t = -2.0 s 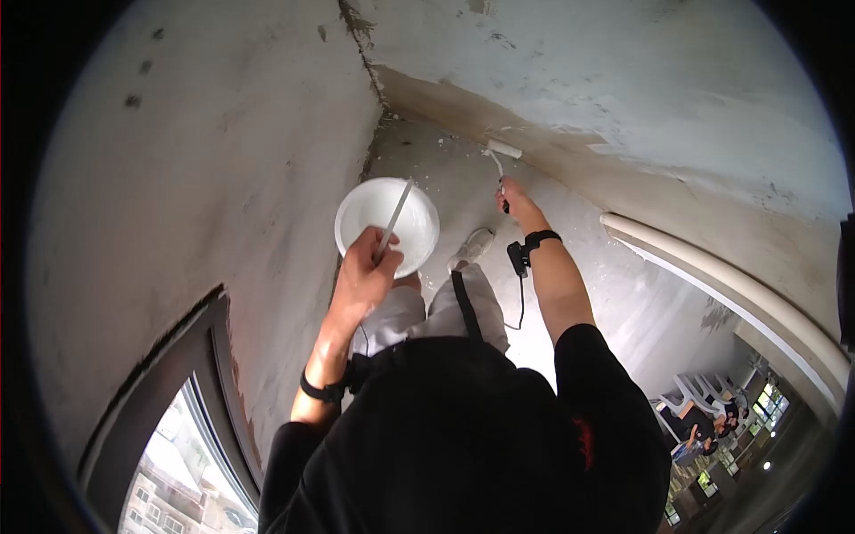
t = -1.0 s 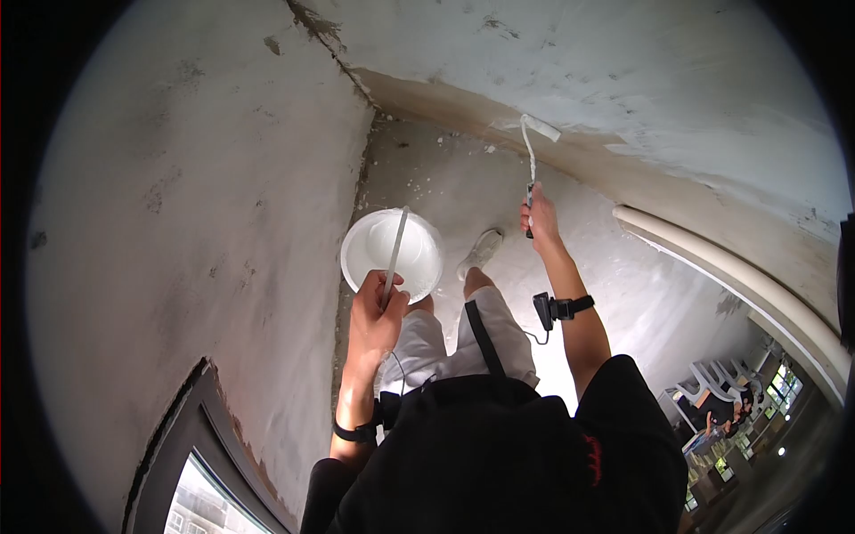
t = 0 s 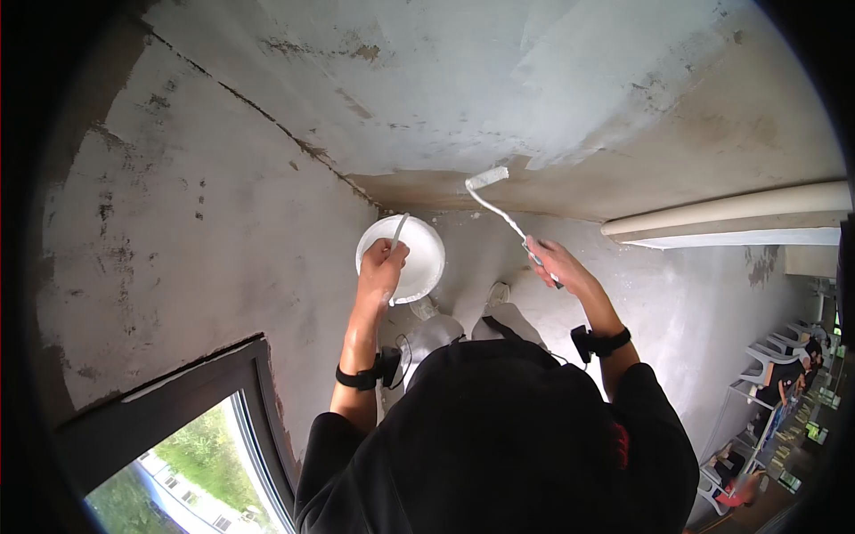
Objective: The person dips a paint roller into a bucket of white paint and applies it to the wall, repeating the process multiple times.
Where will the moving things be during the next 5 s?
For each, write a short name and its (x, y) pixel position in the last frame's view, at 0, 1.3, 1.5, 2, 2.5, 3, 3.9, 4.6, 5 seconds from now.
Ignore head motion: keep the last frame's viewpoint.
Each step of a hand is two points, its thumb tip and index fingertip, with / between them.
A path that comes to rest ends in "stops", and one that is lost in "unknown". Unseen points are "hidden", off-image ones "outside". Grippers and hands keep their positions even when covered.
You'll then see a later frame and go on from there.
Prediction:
white paint bucket: (401, 259) (510, 273) (504, 270) (503, 257) (499, 255) (492, 247) (446, 285) (387, 295) (412, 285)
small paint roller: (502, 214) (521, 289) (527, 292) (511, 279) (517, 270) (552, 276) (540, 185) (524, 185) (514, 194)
left hand: (404, 244)/(403, 253) (504, 256)/(501, 263) (506, 253)/(502, 259) (503, 240)/(498, 248) (493, 233)/(493, 239) (474, 222)/(479, 229) (426, 265)/(432, 273) (379, 286)/(385, 292) (397, 283)/(403, 287)
right hand: (528, 237)/(535, 261) (558, 292)/(563, 286) (566, 296)/(574, 293) (544, 285)/(556, 281) (556, 282)/(567, 278) (593, 291)/(602, 290) (549, 230)/(546, 235) (527, 215)/(527, 228) (518, 215)/(518, 229)

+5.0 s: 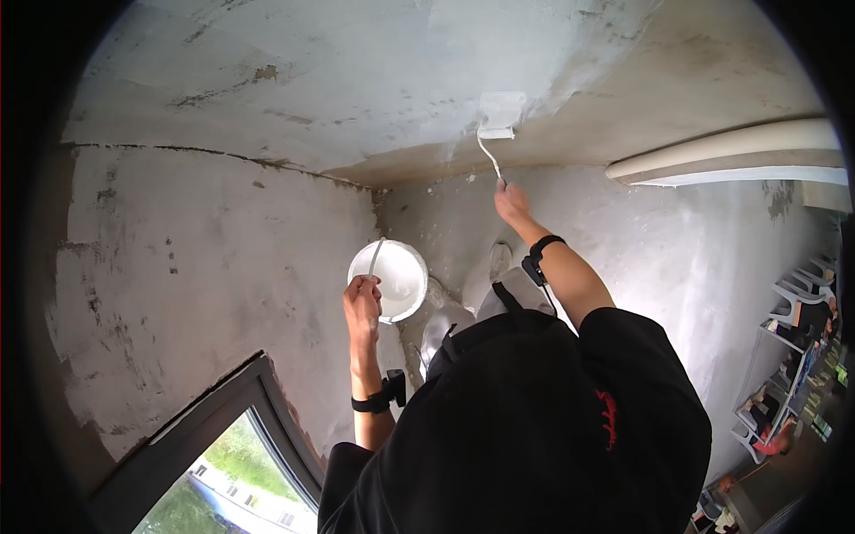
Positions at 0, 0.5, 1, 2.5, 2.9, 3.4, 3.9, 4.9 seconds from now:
white paint bucket: (387, 280) (409, 269) (394, 266) (380, 272) (387, 278) (398, 267) (413, 261) (429, 258)
small paint roller: (492, 158) (498, 146) (478, 151) (492, 149) (480, 157) (533, 133) (512, 149) (553, 133)
left hand: (372, 281)/(379, 284) (392, 265)/(399, 269) (380, 264)/(387, 267) (368, 266)/(375, 271) (376, 272)/(383, 276) (395, 258)/(396, 265) (408, 254)/(406, 265) (427, 253)/(421, 270)
right hand: (499, 179)/(504, 194) (507, 178)/(513, 194) (485, 174)/(494, 193) (500, 170)/(501, 185) (485, 170)/(488, 190) (545, 164)/(542, 187) (520, 166)/(524, 182) (565, 171)/(565, 182)

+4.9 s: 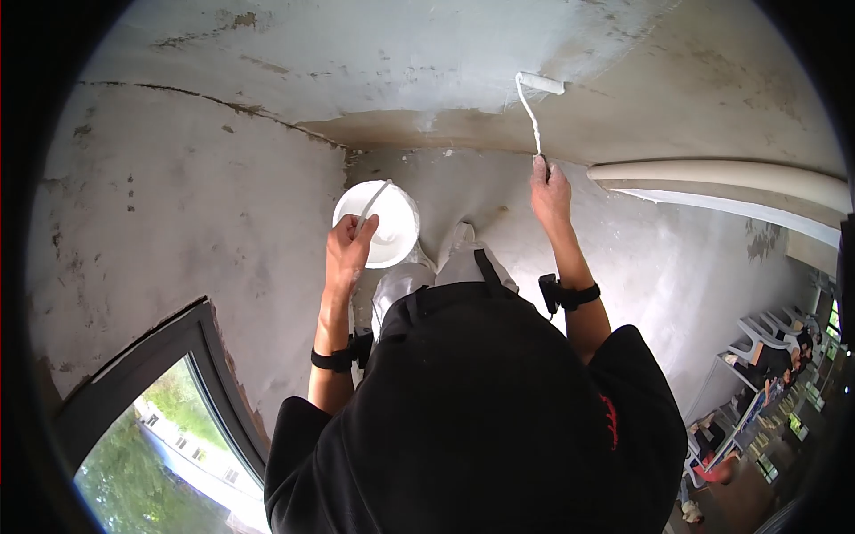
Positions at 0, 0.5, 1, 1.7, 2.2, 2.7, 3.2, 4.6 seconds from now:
white paint bucket: (377, 224) (350, 211) (358, 212) (402, 205) (410, 194) (397, 190) (389, 190) (390, 202)
small paint roller: (533, 119) (530, 126) (516, 135) (567, 120) (617, 98) (666, 16) hidden (546, 87)
left hand: (374, 219)/(367, 235) (361, 205)/(351, 218) (362, 200)/(353, 221) (397, 186)/(391, 203) (405, 171)/(396, 187) (396, 165)/(386, 184) (385, 162)/(377, 180) (385, 175)/(378, 190)
right hand: (537, 159)/(536, 170) (532, 155)/(535, 170) (517, 152)/(522, 169) (570, 157)/(570, 172) (608, 154)/(611, 154) (650, 87)/(653, 85) outside (538, 137)/(531, 147)

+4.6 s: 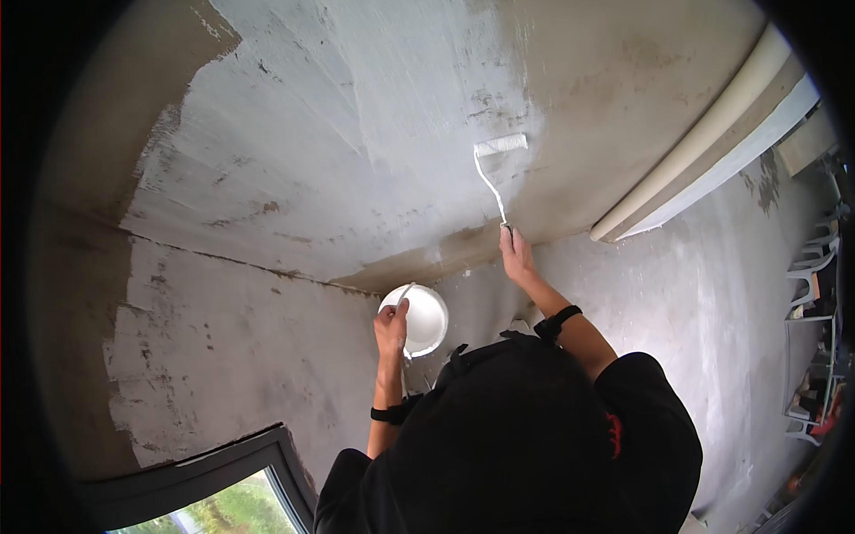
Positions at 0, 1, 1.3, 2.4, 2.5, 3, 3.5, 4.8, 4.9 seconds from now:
small paint roller: (493, 188) (495, 195) (489, 165) (480, 162) (480, 165) (495, 222) (499, 184) (496, 21) (496, 61)
right hand: (504, 230)/(505, 239) (505, 234)/(507, 240) (503, 207)/(503, 217) (491, 203)/(492, 215) (490, 202)/(490, 215) (505, 251)/(509, 261) (512, 219)/(515, 229) (514, 82)/(517, 125) (513, 119)/(514, 158)

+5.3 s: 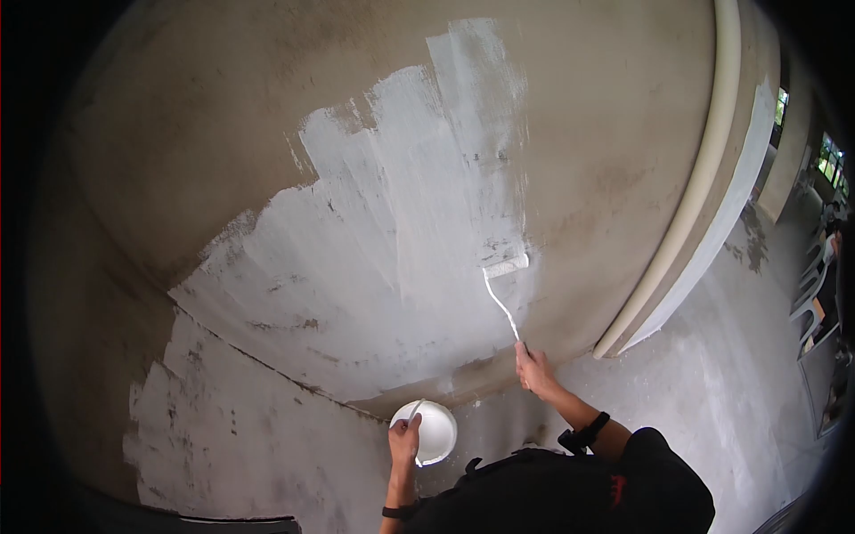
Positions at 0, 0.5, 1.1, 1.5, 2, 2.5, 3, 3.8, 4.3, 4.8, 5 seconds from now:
small paint roller: (506, 311) (517, 286) (483, 141) (495, 233) (502, 317) (506, 353) (500, 391) (447, 442) (449, 439) (458, 436) (467, 434)
right hand: (518, 342)/(523, 365) (530, 327)/(529, 344) (504, 193)/(497, 223) (511, 273)/(506, 298) (514, 345)/(513, 367) (517, 371)/(520, 391) (528, 407)/(543, 403) (478, 437)/(488, 426) (478, 432)/(487, 424) (495, 432)/(497, 423) (508, 432)/(507, 422)

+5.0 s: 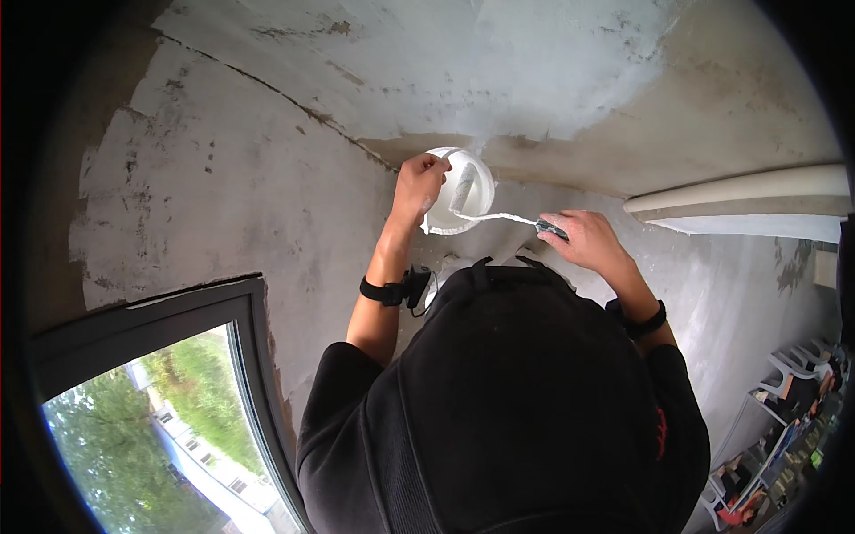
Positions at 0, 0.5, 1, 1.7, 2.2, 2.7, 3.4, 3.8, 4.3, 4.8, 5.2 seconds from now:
small paint roller: (497, 215) (505, 216) (533, 170) hidden hidden outside hidden (620, 14) hidden outside (633, 31)
right hand: (546, 236)/(548, 223) (557, 239)/(559, 224) (575, 213)/(581, 199) (739, 42)/(761, 39) unknown

